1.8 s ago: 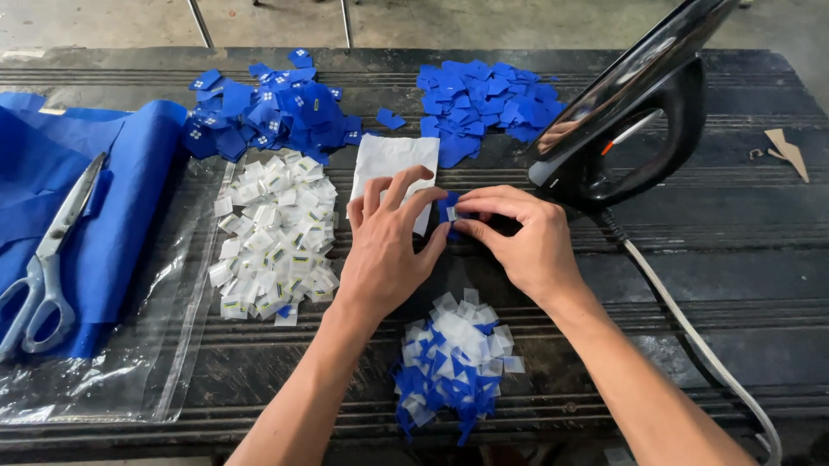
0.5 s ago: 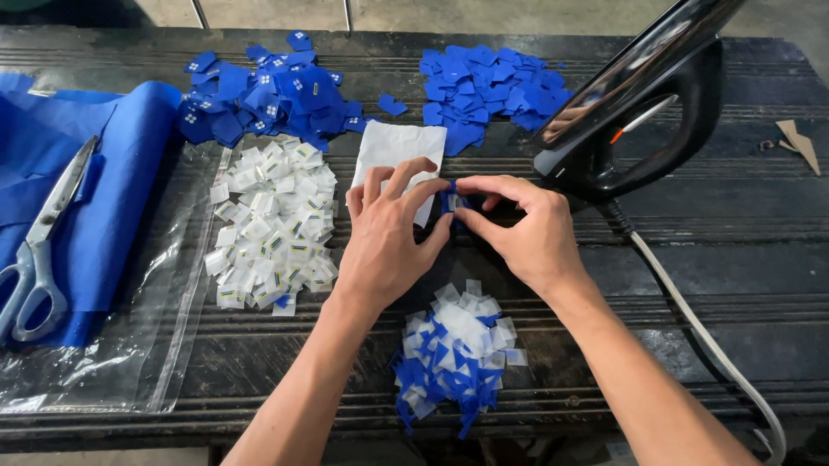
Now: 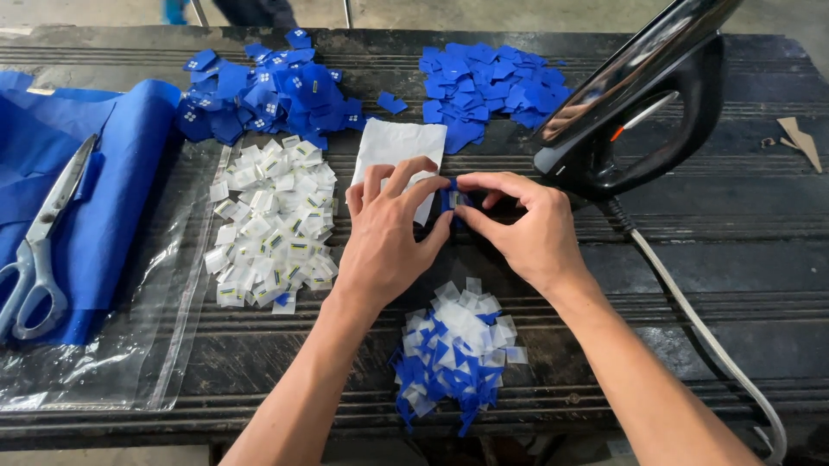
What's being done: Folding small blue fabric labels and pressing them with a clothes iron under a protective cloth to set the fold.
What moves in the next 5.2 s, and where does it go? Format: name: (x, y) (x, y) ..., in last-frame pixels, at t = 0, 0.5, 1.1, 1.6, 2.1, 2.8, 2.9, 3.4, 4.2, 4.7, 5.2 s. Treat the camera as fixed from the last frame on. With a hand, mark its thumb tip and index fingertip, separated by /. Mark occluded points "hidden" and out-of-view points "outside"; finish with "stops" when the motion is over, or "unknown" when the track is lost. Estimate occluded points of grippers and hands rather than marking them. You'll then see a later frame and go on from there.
white pressing cloth: (399, 158) (399, 158) (399, 158) (394, 158) (378, 148) (462, 179) (467, 183) (464, 208) stops
left hand: (445, 221)/(447, 190) (446, 221)/(448, 191) (443, 220)/(446, 185) (412, 210)/(408, 176) (368, 190)/(362, 134) (427, 198)/(415, 153) (411, 171)/(394, 135) (424, 208)/(426, 156) (447, 222)/(446, 194) stops
right hand: (460, 209)/(455, 179) (460, 210)/(455, 180) (459, 214)/(463, 176) (457, 212)/(465, 175) (458, 210)/(469, 175) (511, 167)/(511, 207) (507, 165)/(504, 201) (499, 181)/(505, 175) (476, 202)/(483, 193) (478, 203)/(483, 192) (612, 167)/(620, 177)

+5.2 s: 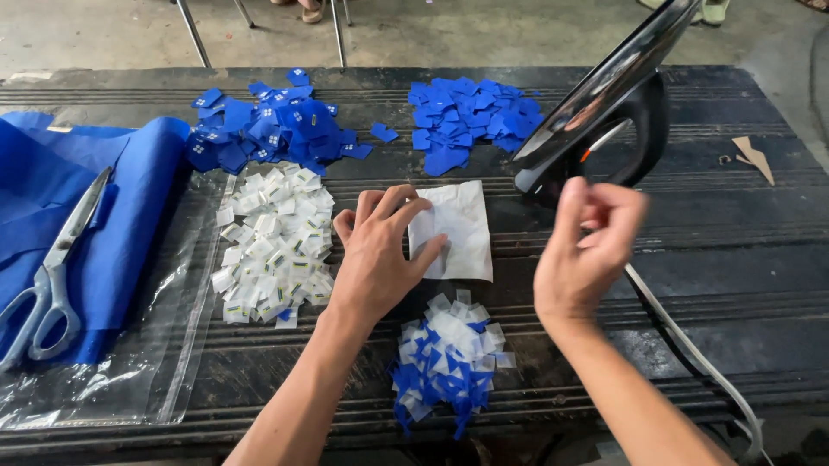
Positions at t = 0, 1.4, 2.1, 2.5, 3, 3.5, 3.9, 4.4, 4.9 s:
black clothes iron: (602, 119) (563, 210) (567, 217) (562, 215) (569, 223) (573, 202) (587, 114) (610, 122) (614, 119)
left hand: (439, 243)/(430, 209) (446, 253)/(427, 209) stops
right hand: (577, 184)/(585, 193) (534, 153)/(601, 177) (516, 174)/(578, 183) (509, 174)/(571, 182) (517, 181)/(582, 187) (532, 153)/(579, 156) (655, 43)/(653, 117) (682, 109)/(650, 146) (689, 109)/(655, 145)

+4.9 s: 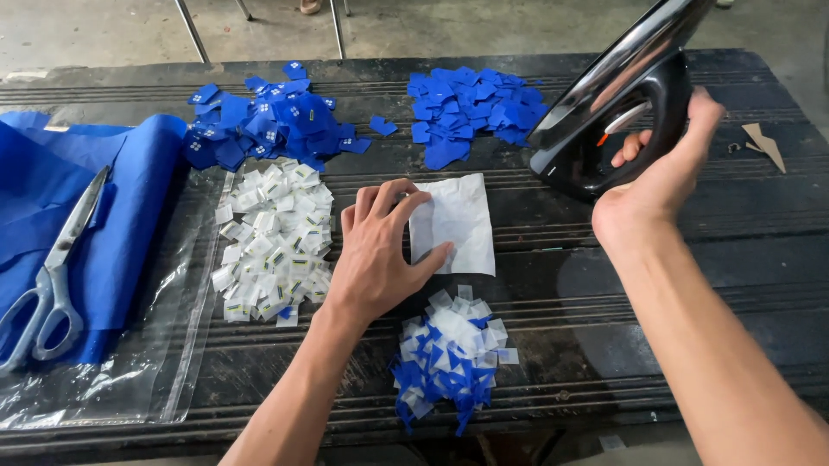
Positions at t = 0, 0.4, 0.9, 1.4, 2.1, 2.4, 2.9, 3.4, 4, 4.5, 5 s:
white pressing cloth: (453, 225) (454, 226) (453, 223) (443, 185) (381, 198) (360, 180) stops
small blue fabric piece: hidden hidden hidden (445, 220) (449, 215) (448, 216) (447, 212) (446, 209) (455, 198) stops
translucent transfer label: hidden hidden hidden (448, 214) (450, 214) (449, 214) (449, 211) (449, 209) (456, 197) stops
left hand: (451, 248)/(429, 201) (471, 265)/(448, 196) (443, 274)/(451, 229) (419, 209)/(430, 199) (336, 235)/(371, 195) (309, 234)/(332, 175) (422, 220)/(429, 178) (442, 228)/(442, 174) (444, 201)/(418, 158) (441, 211)/(428, 163) (441, 216)/(429, 163)
right hand: (697, 97)/(661, 134) (684, 175)/(663, 172) (506, 195)/(513, 195) (471, 223)/(468, 216) (457, 235)/(460, 219) (455, 237)/(460, 219) (453, 234)/(459, 211) (453, 226)/(453, 198) (459, 210)/(459, 190) stops

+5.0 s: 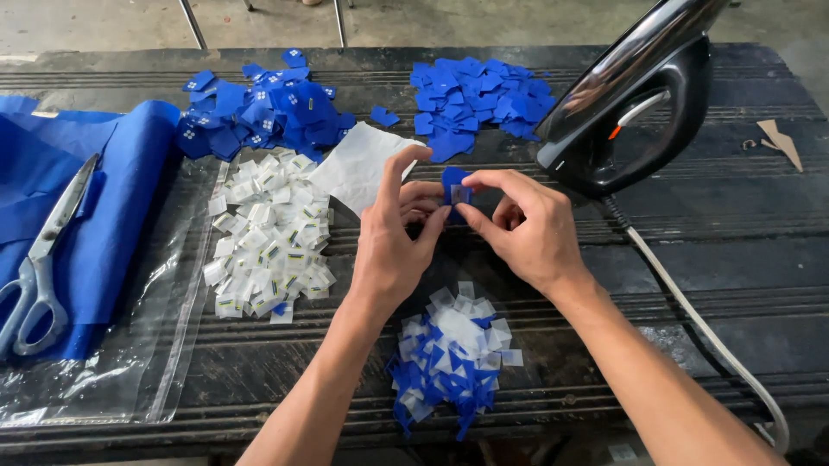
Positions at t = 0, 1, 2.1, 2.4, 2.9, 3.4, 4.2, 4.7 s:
translucent transfer label: (461, 194) (482, 177) (453, 272) stops
left hand: (443, 209)/(431, 152) (437, 208)/(416, 145) (436, 203)/(446, 181) (440, 207)/(447, 180) (444, 208)/(447, 181) (443, 205)/(444, 179) (331, 119)/(335, 108) (436, 202)/(442, 179)
right hand: (462, 204)/(464, 181) (493, 174)/(491, 175) (452, 198)/(465, 159) (458, 199)/(467, 166) (467, 188)/(475, 164) (468, 188)/(470, 171) (466, 194)/(460, 179) (453, 205)/(443, 155)

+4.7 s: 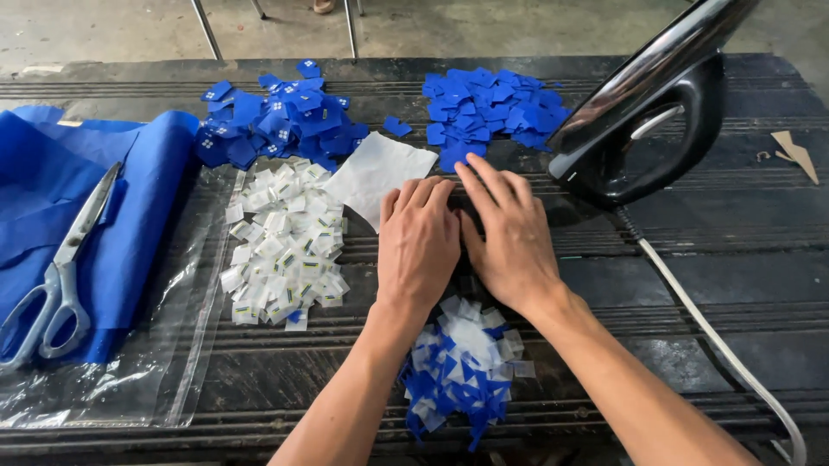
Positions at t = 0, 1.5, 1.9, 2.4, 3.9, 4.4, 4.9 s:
small blue fabric piece: (456, 158) (469, 213) (468, 212) (468, 212) (475, 216) stops
left hand: (450, 214)/(455, 191) (422, 225)/(467, 198) (415, 216)/(423, 181) (369, 205)/(378, 175) (355, 147)/(357, 130) (471, 190)/(476, 179) (477, 196)/(482, 180)
right hand: (466, 217)/(457, 168) (499, 215)/(480, 216) (497, 214)/(478, 209) (499, 211)/(481, 213) (499, 203)/(482, 201) (484, 197)/(481, 196) (488, 194)/(489, 190)

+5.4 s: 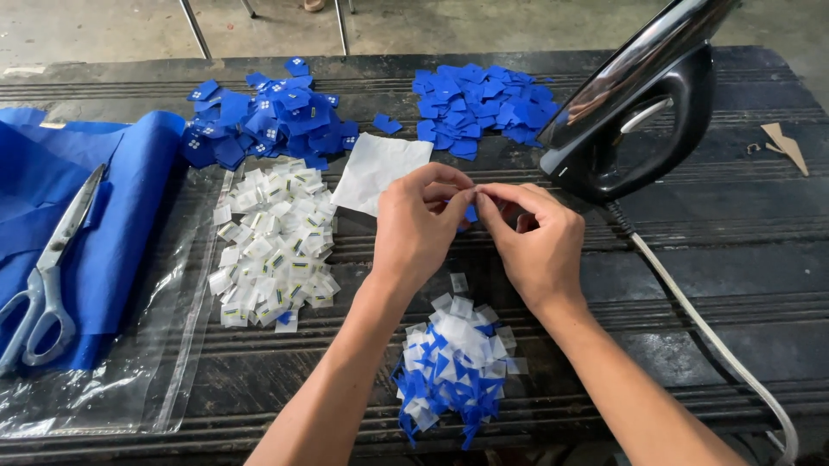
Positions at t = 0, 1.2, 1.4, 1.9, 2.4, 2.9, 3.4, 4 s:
small blue fabric piece: (469, 214) (454, 206) stops
translucent transfer label: (474, 190) (457, 204) stops
left hand: (470, 192)/(474, 182) (450, 226)/(441, 200) (452, 225)/(441, 200) (448, 226)/(444, 200) stops
right hand: (476, 193)/(477, 188) (464, 212)/(460, 203) (464, 212)/(460, 205) (466, 212)/(460, 193) (464, 213)/(461, 191) (460, 214)/(458, 189) (460, 215)/(459, 189) (477, 208)/(468, 187)

